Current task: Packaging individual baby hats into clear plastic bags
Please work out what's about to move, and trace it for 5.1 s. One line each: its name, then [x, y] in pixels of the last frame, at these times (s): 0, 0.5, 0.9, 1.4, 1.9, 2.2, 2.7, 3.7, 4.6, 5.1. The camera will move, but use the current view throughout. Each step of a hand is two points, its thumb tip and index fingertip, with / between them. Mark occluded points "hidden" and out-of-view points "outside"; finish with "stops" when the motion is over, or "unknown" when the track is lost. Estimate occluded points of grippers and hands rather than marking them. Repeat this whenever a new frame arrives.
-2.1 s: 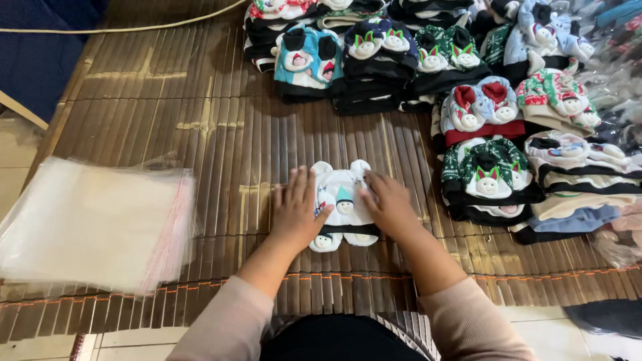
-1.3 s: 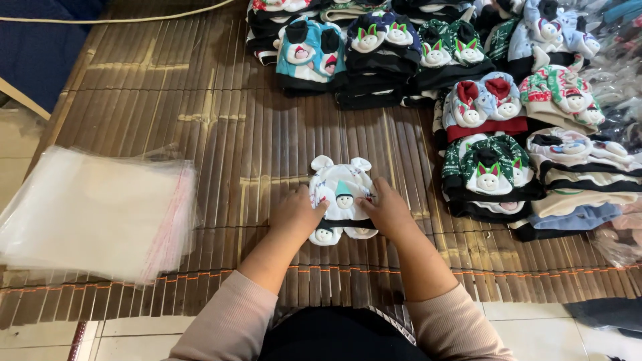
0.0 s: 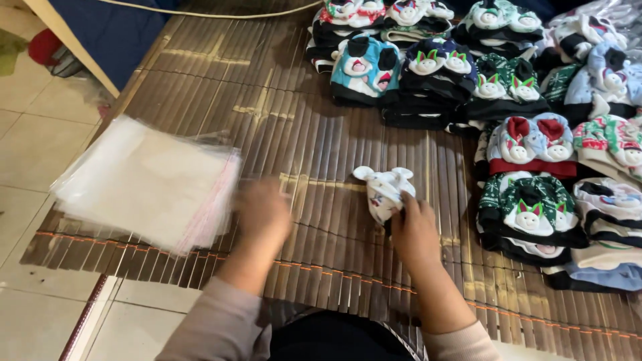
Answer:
white baby hat with ears and tucked-in booties: [387, 196] [393, 205] [407, 214] [432, 218] [425, 217] [437, 218] [378, 245] [400, 224] [387, 210] [366, 208]
clear plastic bag: hidden [156, 182] [240, 156] [331, 171] [333, 170] [333, 171] [335, 170] [342, 171] [370, 182] [355, 187]
left hand: [280, 197]/[274, 184] [207, 209]/[200, 197] [250, 176]/[248, 182] [347, 214]/[351, 210] [348, 222]/[346, 221] [346, 215]/[341, 216] [346, 217]/[344, 218] [358, 215]/[365, 207] [397, 250]/[408, 236] [390, 252]/[404, 239]
right hand: [394, 213]/[404, 195] [401, 223]/[411, 203] [417, 229]/[427, 212] [441, 233]/[451, 216] [420, 247]/[443, 219] [445, 239]/[457, 218] [409, 263]/[401, 238] [414, 236]/[425, 224] [399, 241]/[407, 237] [379, 240]/[386, 213]

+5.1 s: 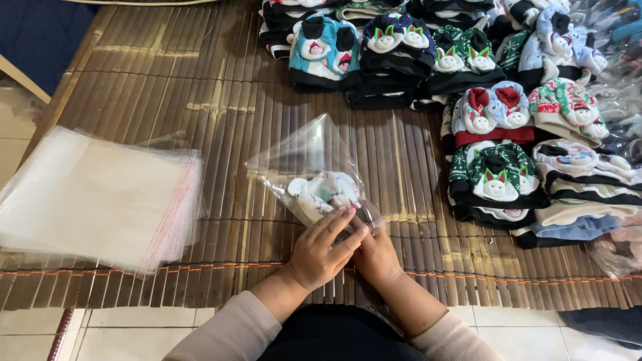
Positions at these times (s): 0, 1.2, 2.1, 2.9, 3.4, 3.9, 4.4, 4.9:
white baby hat with ears and tucked-in booties: [331, 198] [326, 186] [318, 173] [328, 181] [325, 179] [325, 177] [327, 176] [337, 172]
clear plastic bag: [316, 178] [324, 182] [324, 189] [328, 199] [325, 197] [327, 195] [329, 197] [339, 198]
left hand: [359, 240]/[370, 226] [353, 243]/[365, 230] [331, 258]/[341, 232] [283, 268]/[292, 249] [292, 201]/[279, 194] [290, 205]/[285, 200] [292, 213]/[279, 184] [299, 201]/[273, 149]
right hand: [347, 229]/[352, 200] [338, 237]/[329, 212] [380, 272]/[365, 266] [379, 229]/[377, 226] [364, 196]/[364, 196] [364, 202]/[368, 196] [366, 207]/[369, 199] [390, 198]/[386, 174]

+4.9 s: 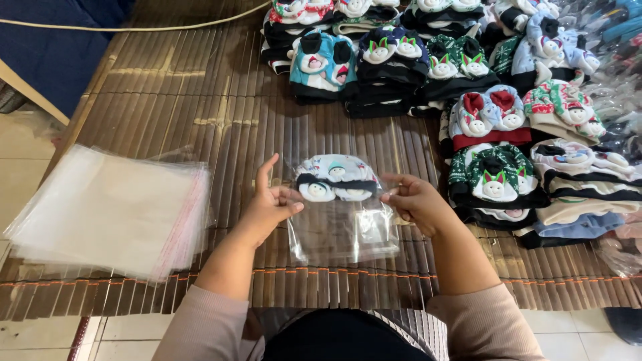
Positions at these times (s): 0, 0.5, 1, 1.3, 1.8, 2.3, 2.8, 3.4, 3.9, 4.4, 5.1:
white baby hat with ears and tucked-in booties: [336, 178] [343, 180] [343, 171] [346, 188] [345, 192] stops
clear plastic bag: [339, 203] [343, 184] [343, 175] [346, 189] [344, 192] [346, 201] stops
left hand: [300, 207]/[274, 157] [295, 205]/[291, 160] [291, 195]/[300, 174] [302, 219]/[314, 208] [297, 220]/[296, 207] [291, 208]/[283, 186] [351, 201]/[339, 166] [347, 189]/[349, 164] stops
right hand: [389, 201]/[385, 178] [391, 200]/[393, 173] [390, 198]/[391, 179] [394, 219]/[385, 215] [393, 224]/[387, 222] [393, 224]/[399, 222] [360, 205]/[370, 180] [353, 189]/[356, 165] stops

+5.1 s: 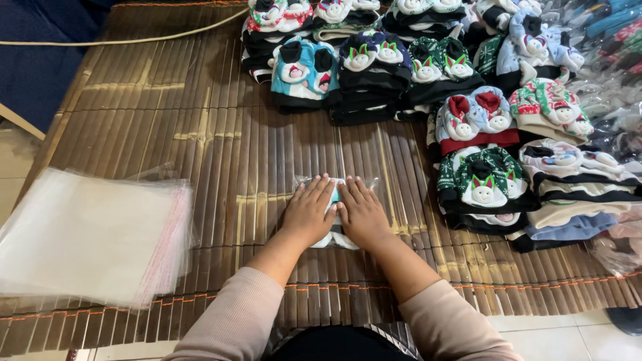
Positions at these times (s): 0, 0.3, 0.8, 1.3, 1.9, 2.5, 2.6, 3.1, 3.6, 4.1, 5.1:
white baby hat with ears and tucked-in booties: [336, 212] [335, 211] [334, 213] [333, 214] [329, 217] [243, 143] [231, 132] [222, 132] [207, 133] [207, 139] [208, 140]
clear plastic bag: [336, 212] [335, 211] [334, 213] [334, 215] [330, 217] [245, 144] [232, 132] [223, 133] [208, 134] [208, 139] [209, 140]
green and white patterned baby hat: [467, 179] [467, 179] [467, 179] [467, 179] [467, 179] [467, 179] [467, 179] [467, 179] [467, 179] [467, 179] [475, 150]
left hand: [334, 209]/[333, 180] [328, 205]/[319, 174] [328, 208]/[316, 177] [299, 211]/[275, 195] [300, 210]/[294, 216] [206, 139]/[198, 138] [191, 126]/[183, 125] [189, 130]/[178, 122] [243, 161]/[235, 133] [242, 164]/[231, 132] [296, 246]/[297, 239]
right hand: [339, 205]/[341, 183] [343, 204]/[354, 175] [342, 208]/[353, 178] [342, 208]/[351, 180] [340, 230]/[345, 187] [337, 224]/[343, 182] [336, 228]/[340, 186] [334, 229]/[340, 189] [334, 228]/[341, 188] [469, 216]/[456, 175] [511, 151]/[510, 136]

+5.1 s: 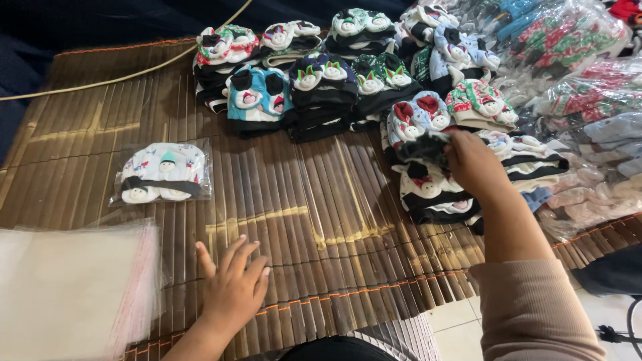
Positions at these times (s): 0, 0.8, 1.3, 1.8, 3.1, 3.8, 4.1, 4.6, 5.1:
green and white patterned baby hat: [423, 152] [278, 230] [281, 234] [280, 232] [291, 240] [297, 239] [294, 238] [300, 238] [305, 234]
green baby bootie with white face: hidden [277, 248] [279, 253] [279, 253] [243, 240] [229, 245] stops
green baby bootie with white face: hidden [296, 226] [302, 232] [302, 232] [311, 232] [348, 225] [347, 225] [365, 212] [305, 249]
white and red baby bootie: hidden [348, 170] [349, 171] [418, 154] [434, 176] stops
left hand: [264, 269]/[265, 261] [267, 229]/[253, 226] [265, 247]/[247, 231] [265, 249]/[245, 232] [232, 236]/[226, 224] [307, 269]/[308, 244] [288, 255]/[297, 243] [299, 237]/[298, 230] [298, 225]/[297, 223]
right hand: [450, 150]/[447, 137] [282, 270]/[274, 258] [361, 189]/[354, 167] [431, 162]/[426, 151] [328, 231]/[329, 224] [357, 228]/[353, 209] [364, 258]/[339, 226] [377, 213]/[370, 207] [310, 282]/[300, 261]

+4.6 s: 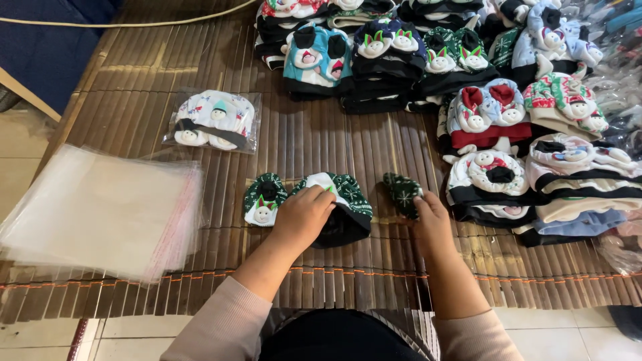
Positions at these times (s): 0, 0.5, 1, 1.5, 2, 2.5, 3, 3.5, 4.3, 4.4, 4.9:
green baby bootie with white face: [265, 201] [265, 201] [265, 201] [265, 201] [262, 193] [298, 176] [345, 214] [320, 232] [317, 227] [311, 229] [317, 237]
green baby bootie with white face: [403, 195] [338, 219] [354, 221] [358, 228] [358, 233] [358, 233] [358, 233] [358, 233] [358, 233] [358, 233] [349, 238]
left hand: [332, 206]/[332, 199] [334, 194]/[333, 192] [341, 201]/[348, 198] [326, 220]/[326, 212] [323, 231]/[315, 216] [319, 227]/[321, 220] [321, 212]/[317, 208] [316, 205]/[320, 199] [307, 210]/[317, 207] [304, 217]/[313, 213] [299, 228]/[307, 223]
right hand: [417, 198]/[410, 190] [337, 251]/[332, 230] [349, 237]/[345, 225] [343, 248]/[337, 225] [263, 226]/[248, 206] [304, 196]/[314, 176] [352, 230]/[351, 214] [321, 248]/[318, 232] [317, 225]/[316, 223] [309, 230]/[310, 227] [358, 232]/[349, 224]

